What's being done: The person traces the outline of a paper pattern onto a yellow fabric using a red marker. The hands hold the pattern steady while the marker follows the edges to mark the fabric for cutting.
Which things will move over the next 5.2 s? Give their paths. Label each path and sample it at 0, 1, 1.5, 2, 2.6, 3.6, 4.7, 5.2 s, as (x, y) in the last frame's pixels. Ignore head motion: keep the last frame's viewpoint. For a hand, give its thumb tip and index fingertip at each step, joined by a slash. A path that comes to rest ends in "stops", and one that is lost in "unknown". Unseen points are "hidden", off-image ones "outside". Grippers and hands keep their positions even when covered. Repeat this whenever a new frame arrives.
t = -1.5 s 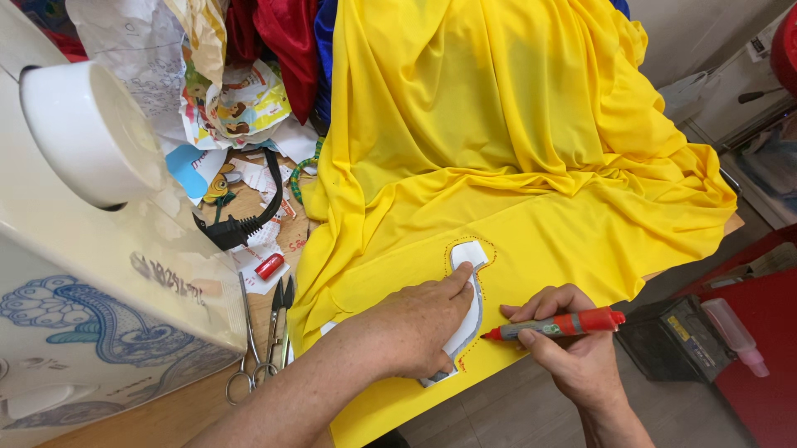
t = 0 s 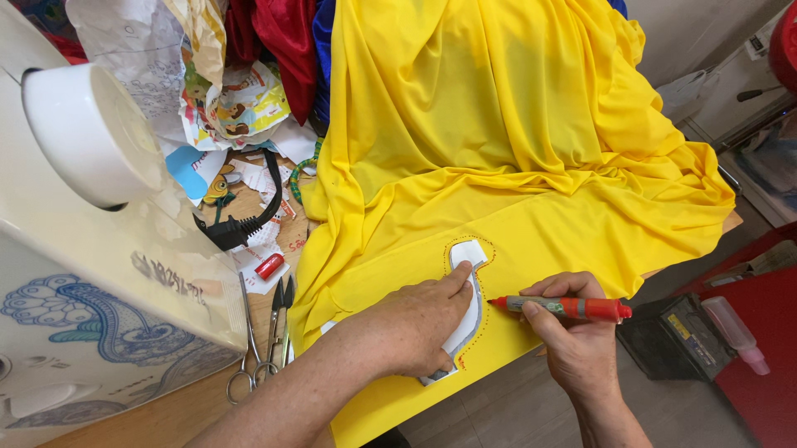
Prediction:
red marker: (560, 307) (545, 367) (540, 368) (538, 371) (539, 367) (541, 367) (545, 371) (552, 368)
left hand: (447, 373)/(469, 287) (447, 371)/(468, 288) (445, 373)/(467, 286) (445, 372)/(468, 286) (445, 372)/(468, 286) (441, 373)/(468, 285) (444, 368)/(471, 287) (444, 389)/(468, 291)
right hand: (527, 304)/(548, 297) (508, 364)/(529, 358) (504, 366)/(526, 356) (502, 370)/(520, 362) (504, 366)/(522, 356) (506, 366)/(523, 358) (512, 374)/(529, 366) (519, 366)/(539, 358)

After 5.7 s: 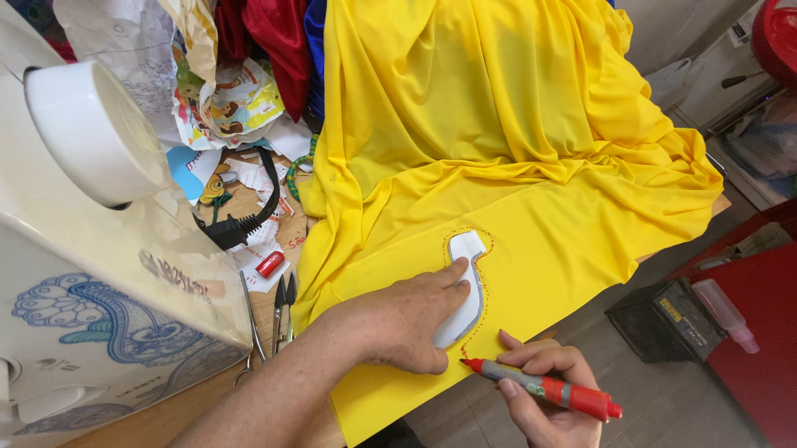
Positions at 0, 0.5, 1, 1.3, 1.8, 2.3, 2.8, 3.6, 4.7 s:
red marker: (542, 387) (522, 403) (504, 401) (497, 401) (493, 402) (495, 399) (504, 395) (521, 389) (543, 381)
left hand: (439, 360)/(464, 295) (442, 361)/(427, 342) (434, 353)/(420, 349) stops
right hand: (507, 378)/(527, 373) (481, 396)/(505, 388) (463, 395)/(489, 385) (459, 395)/(483, 386) (455, 398)/(481, 386) (458, 393)/(481, 383) (468, 387)/(491, 381) (484, 377)/(509, 374) (508, 367)/(534, 365)

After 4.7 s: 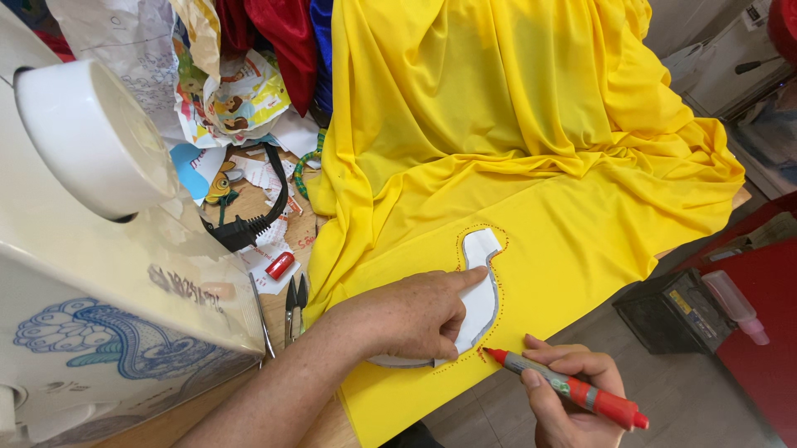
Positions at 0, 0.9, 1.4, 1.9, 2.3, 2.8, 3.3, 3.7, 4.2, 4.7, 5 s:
red marker: (564, 386) (572, 397) (519, 402) (491, 405) (577, 351) (429, 262) (322, 227) (347, 259) (374, 267) (432, 260) (436, 253)
left hand: (448, 354)/(434, 352) (440, 344)/(443, 349) (429, 345)/(443, 347) (416, 341)/(424, 360) (399, 355)/(413, 364) (457, 380)/(464, 365) (458, 385)/(455, 365) (460, 378)/(458, 364) (460, 376)/(457, 363) (455, 381)/(446, 373) (430, 363)/(426, 347)
right hand: (528, 370)/(554, 369) (534, 382)/(560, 384) (480, 395)/(503, 390) (449, 402)/(472, 392) (546, 357)/(569, 339) (409, 284)/(418, 263) (309, 244)/(311, 224) (338, 281)/(333, 261) (366, 292)/(340, 288) (424, 269)/(411, 260) (426, 260)/(413, 254)

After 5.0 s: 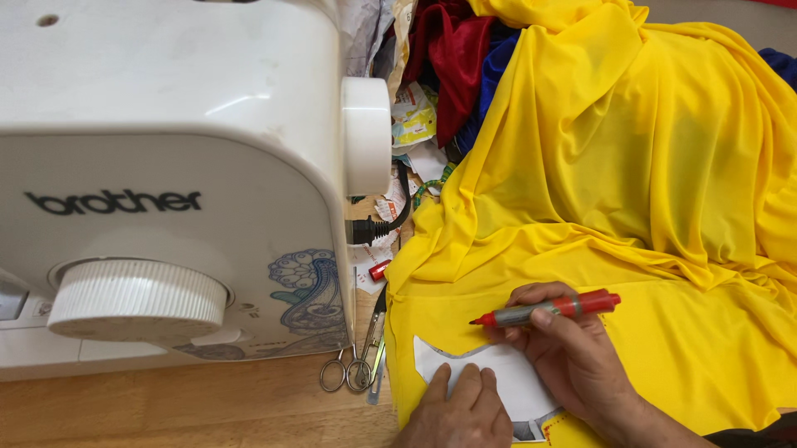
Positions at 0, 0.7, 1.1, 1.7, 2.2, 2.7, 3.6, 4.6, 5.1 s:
red marker: (547, 310) (556, 360) (695, 376) (641, 381) (626, 368) (634, 367) (535, 377) stops
left hand: (498, 415)/(497, 397) (499, 409)/(495, 388) (497, 399)/(486, 385) (497, 389)/(494, 398) (504, 387)/(498, 372) (504, 384)/(500, 382) (498, 391)/(497, 379) stops
right hand: (535, 312)/(522, 302) (537, 363)/(550, 350) (672, 369)/(693, 358) (613, 365)/(638, 368) (595, 358)/(620, 356) (602, 352)/(629, 353) (508, 373)/(530, 366) (506, 374)/(527, 364) (501, 374)/(522, 365)

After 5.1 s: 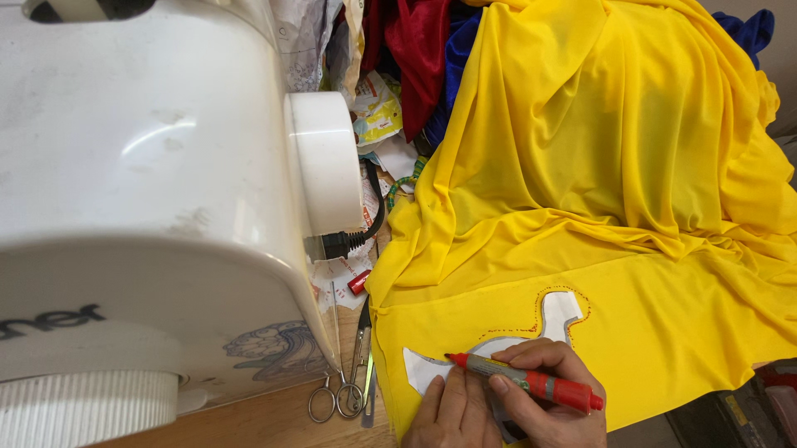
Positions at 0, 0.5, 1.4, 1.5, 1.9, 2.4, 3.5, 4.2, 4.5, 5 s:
red marker: (524, 378) (520, 377) (519, 378) (523, 379) (526, 381) (534, 380) (542, 378) (544, 375) (551, 374) (557, 375)
right hand: (495, 380)/(516, 368) (491, 382)/(511, 368) (491, 381)/(508, 368) (497, 378)/(513, 368) (497, 377)/(517, 371) (504, 375)/(522, 369) (512, 367)/(532, 367) (514, 366)/(533, 366) (520, 363)/(543, 365) (527, 359)/(549, 361)

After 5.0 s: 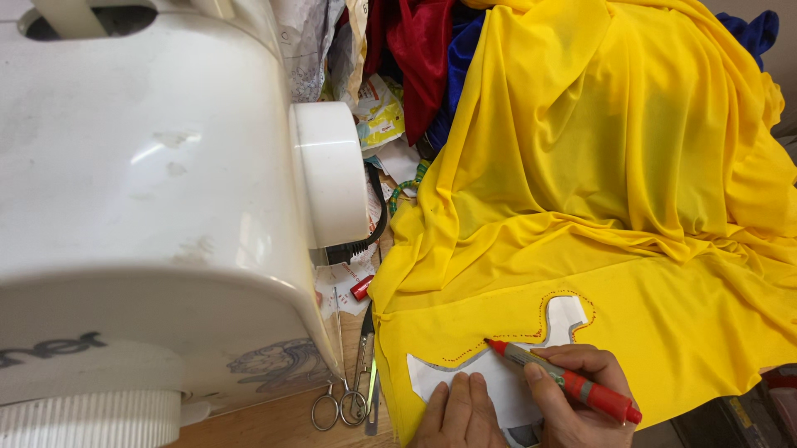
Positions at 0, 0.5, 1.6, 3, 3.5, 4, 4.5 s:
red marker: (563, 380) (569, 376) (569, 378) (489, 309) (487, 313) (484, 314) (479, 314)
left hand: (495, 407)/(484, 382) (497, 404)/(481, 379) (497, 405)/(483, 379) (488, 412)/(484, 407) (490, 413)/(482, 408) (489, 407)/(486, 400) (488, 406)/(483, 395)
right hand: (532, 363)/(555, 365) (540, 358)/(560, 363) (540, 359)/(561, 366) (473, 332)/(481, 309) (470, 335)/(478, 313) (465, 334)/(474, 313) (459, 333)/(468, 313)

